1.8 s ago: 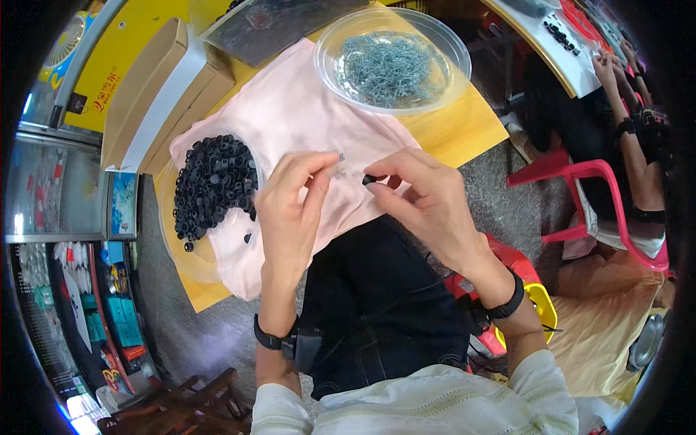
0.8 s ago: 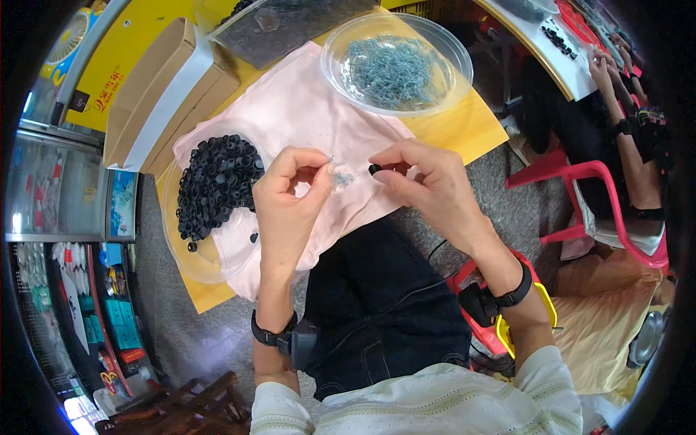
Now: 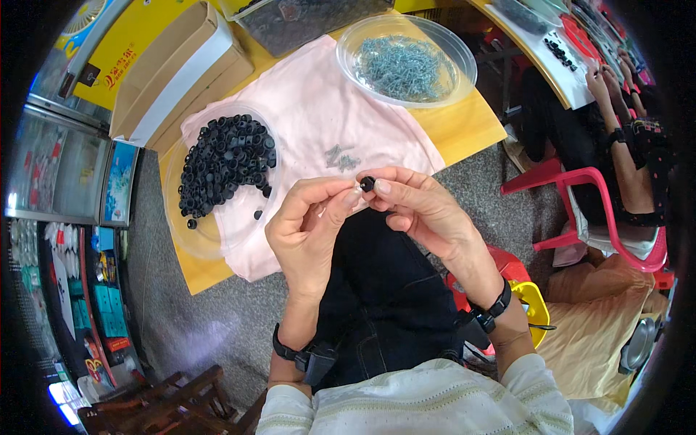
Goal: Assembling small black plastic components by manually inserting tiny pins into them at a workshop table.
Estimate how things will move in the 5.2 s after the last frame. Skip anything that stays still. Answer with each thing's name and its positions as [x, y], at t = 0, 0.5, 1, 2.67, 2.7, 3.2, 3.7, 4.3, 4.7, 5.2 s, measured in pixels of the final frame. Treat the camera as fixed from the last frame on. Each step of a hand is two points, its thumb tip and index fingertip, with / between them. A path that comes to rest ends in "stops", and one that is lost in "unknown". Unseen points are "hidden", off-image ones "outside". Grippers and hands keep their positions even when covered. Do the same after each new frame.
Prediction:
small black plastic plunger: [368, 184] [364, 191] [362, 197] [397, 162] [396, 163] [419, 183] [393, 216] [383, 220] [371, 220] [368, 219]
small black plastic cap: hidden hidden hidden [255, 186] [260, 190] [363, 217] [364, 223] [363, 222] [348, 224] [353, 222]
tiny metal spring pin: [358, 189] [359, 193] [356, 196] [394, 163] [392, 164] [418, 184] [384, 219] [375, 221] hidden hidden
left hand: [351, 196]/[346, 183] [354, 203]/[347, 189] [347, 209]/[345, 193] [261, 196]/[248, 177] [265, 198]/[252, 178] [367, 232]/[349, 204] [364, 237]/[353, 213] [360, 237]/[353, 214] [343, 233]/[337, 211] [349, 234]/[340, 212]
right hand: [386, 185]/[363, 175] [377, 195]/[363, 187] [375, 202]/[363, 187] [408, 165]/[394, 154] [409, 165]/[395, 154] [430, 186]/[410, 176] [403, 224]/[395, 208] [392, 230]/[385, 212] [379, 233]/[379, 216] [377, 232]/[382, 214]

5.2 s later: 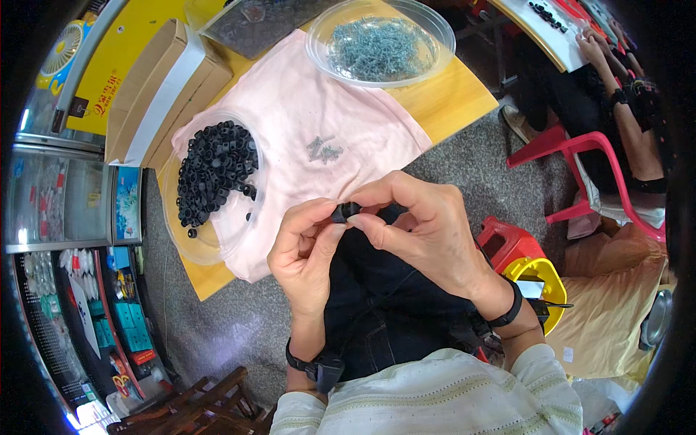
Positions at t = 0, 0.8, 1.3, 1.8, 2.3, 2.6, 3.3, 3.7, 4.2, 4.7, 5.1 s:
small black plastic plunger: [350, 210] [355, 204] [358, 206] [352, 195] [354, 196] [347, 192] [353, 197] [347, 200] [350, 200] stops
small black plastic cap: [339, 214] [349, 208] [350, 205] [348, 198] [352, 198] [343, 194] [348, 201] [343, 203] stops
left hand: [336, 227]/[325, 205] [347, 220]/[339, 197] [350, 221]/[335, 200] [348, 210]/[338, 198] [350, 210]/[340, 202] [343, 207]/[330, 201] [351, 212]/[347, 201] [338, 215]/[335, 209] [340, 216]/[331, 204] stops
right hand: [361, 223]/[365, 203] [367, 217]/[361, 195] [365, 223]/[359, 189] [363, 213]/[360, 183] [362, 213]/[361, 189] [359, 208]/[357, 184] [358, 204]/[360, 190] [358, 204]/[353, 186] [361, 205]/[353, 190] [363, 206]/[356, 189] [365, 205]/[362, 186]

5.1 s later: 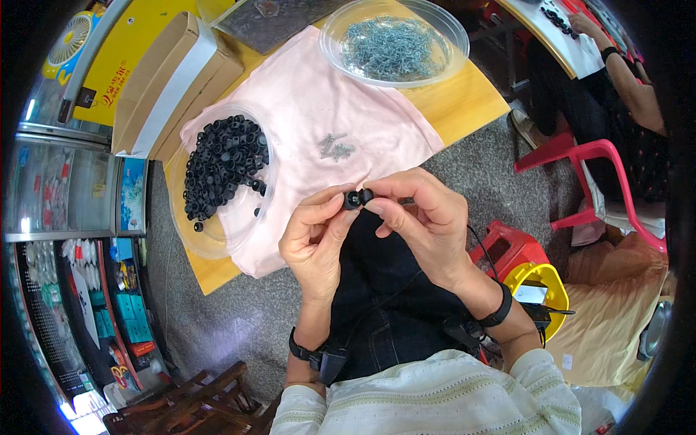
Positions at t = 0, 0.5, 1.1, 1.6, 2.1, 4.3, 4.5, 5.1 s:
small black plastic plunger: [365, 197] [365, 195] [362, 195] [364, 194] [364, 192] [345, 212] [340, 214] [333, 223]
small black plastic cap: [351, 200] [358, 198] [357, 197] [358, 195] [358, 192] [341, 213] [335, 215] [330, 225]
left hand: [350, 213]/[340, 202] [354, 210]/[349, 201] [349, 203]/[349, 199] [352, 208]/[349, 197] [357, 207]/[351, 195] [336, 225]/[326, 205] [334, 225]/[323, 208] [309, 231]/[324, 217]
right hand: [376, 204]/[373, 185] [373, 211]/[374, 188] [377, 209]/[375, 188] [376, 210]/[374, 184] [371, 207]/[371, 181] [367, 203]/[352, 205] [356, 216]/[344, 205] [349, 212]/[332, 208]

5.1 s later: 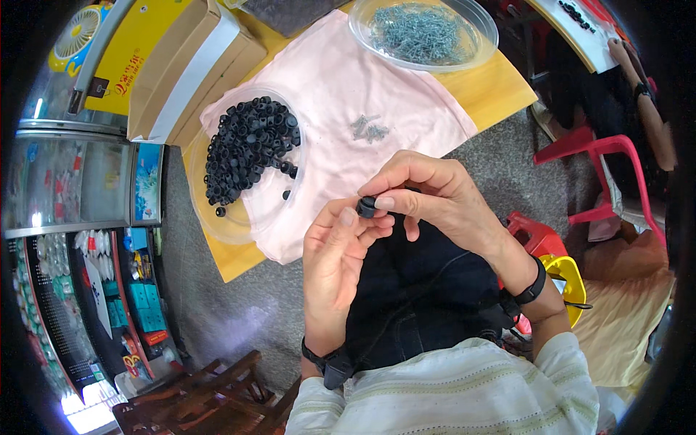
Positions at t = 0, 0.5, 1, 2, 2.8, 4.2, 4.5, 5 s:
small black plastic plunger: hidden hidden hidden hidden [278, 172] [369, 217] [382, 185] [389, 211]
left hand: [343, 213]/[358, 200] [344, 228]/[342, 211] [344, 221]/[338, 209] [294, 191]/[293, 169] [278, 182]/[273, 173] [364, 221]/[367, 207] [367, 193]/[380, 189] [383, 213]/[388, 207]
right hand: [386, 194]/[368, 189] [377, 203]/[359, 198] [370, 228]/[356, 197] outside [413, 148]/[401, 143] [387, 221]/[362, 201] [394, 195]/[386, 177] [405, 216]/[386, 196]

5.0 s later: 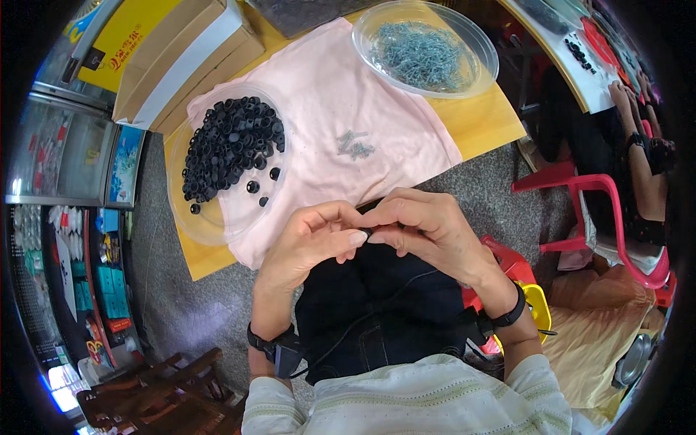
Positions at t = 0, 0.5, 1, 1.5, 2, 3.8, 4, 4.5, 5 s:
small black plastic plunger: [365, 232] [396, 166] [384, 168] [388, 168] [408, 151] [389, 224] [391, 216] [394, 168] [378, 175]
tiny metal spring pin: hidden hidden hidden hidden hidden [382, 228] [380, 217] [376, 198] [373, 181]
left hand: [359, 233]/[365, 227] [351, 161]/[356, 146] [347, 162]/[349, 158] [350, 154]/[348, 143] [344, 146]/[344, 137] [367, 238]/[365, 227] [368, 228]/[371, 211] [260, 200]/[251, 186] [257, 196]/[249, 183]
right hand: [380, 238]/[365, 217] [406, 175]/[409, 164] [398, 175]/[397, 169] [393, 175]/[394, 166] [411, 160]/[409, 150] [393, 233]/[383, 217] [394, 226]/[384, 212] [399, 176]/[396, 163] [383, 185]/[378, 168]

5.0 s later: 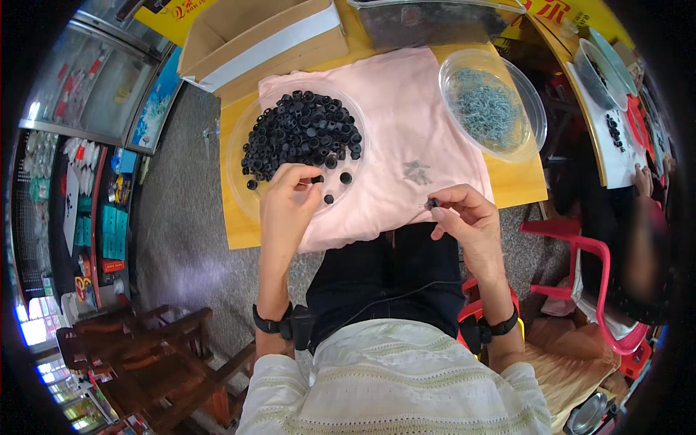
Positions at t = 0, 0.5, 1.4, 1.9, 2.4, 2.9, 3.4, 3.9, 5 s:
small black plastic plunger: [433, 202] [422, 222] [432, 210] [429, 207] [426, 211] [417, 212] [415, 210] [420, 209] [429, 204]
small black plastic cap: [318, 179] [403, 234] [398, 219] [406, 211] [400, 210] [395, 209] [409, 209] [414, 210] [426, 205]
tiny metal spring pin: [427, 206] [417, 224] [425, 210] [422, 209] [419, 211] hidden hidden hidden hidden
left hand: [317, 187]/[313, 173] [399, 243]/[391, 209] [394, 233]/[388, 207] [398, 220]/[393, 197] [389, 219]/[388, 198] [386, 215]/[385, 195] [396, 216]/[396, 195] [402, 218]/[402, 198] [416, 215]/[414, 204]
right hand: [435, 211]/[434, 196] [432, 235]/[423, 213] [445, 216]/[434, 204] [442, 213]/[428, 198] [433, 221]/[428, 200] [424, 227]/[427, 207] [423, 229]/[430, 204] [427, 225]/[428, 201] [423, 222]/[437, 203]

